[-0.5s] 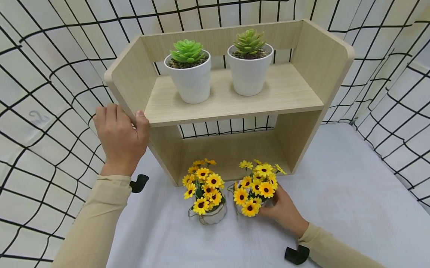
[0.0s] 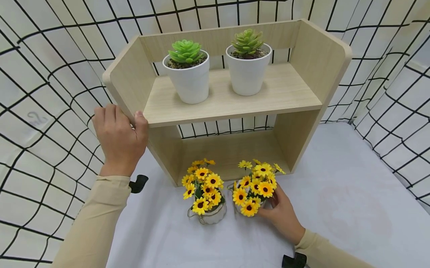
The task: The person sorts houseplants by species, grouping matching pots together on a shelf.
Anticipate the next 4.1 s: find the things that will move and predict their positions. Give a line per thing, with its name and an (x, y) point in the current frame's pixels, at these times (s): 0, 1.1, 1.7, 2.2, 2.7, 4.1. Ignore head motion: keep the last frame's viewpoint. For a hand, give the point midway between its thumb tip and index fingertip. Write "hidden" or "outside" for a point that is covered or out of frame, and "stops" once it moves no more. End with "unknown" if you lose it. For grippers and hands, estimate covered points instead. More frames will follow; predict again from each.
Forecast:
yellow sunflowers in white pot: (255, 191) (258, 170) (257, 152) (255, 145) (256, 141) (256, 140)
right hand: (248, 190) (251, 171) (251, 156) (249, 150) (249, 146) (233, 183)

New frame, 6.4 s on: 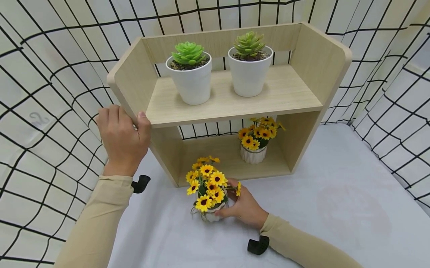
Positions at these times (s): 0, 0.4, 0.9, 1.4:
yellow sunflowers in white pot: (209, 191) (210, 176) (210, 160) hidden
right hand: (208, 195) (209, 182) (207, 166) unknown

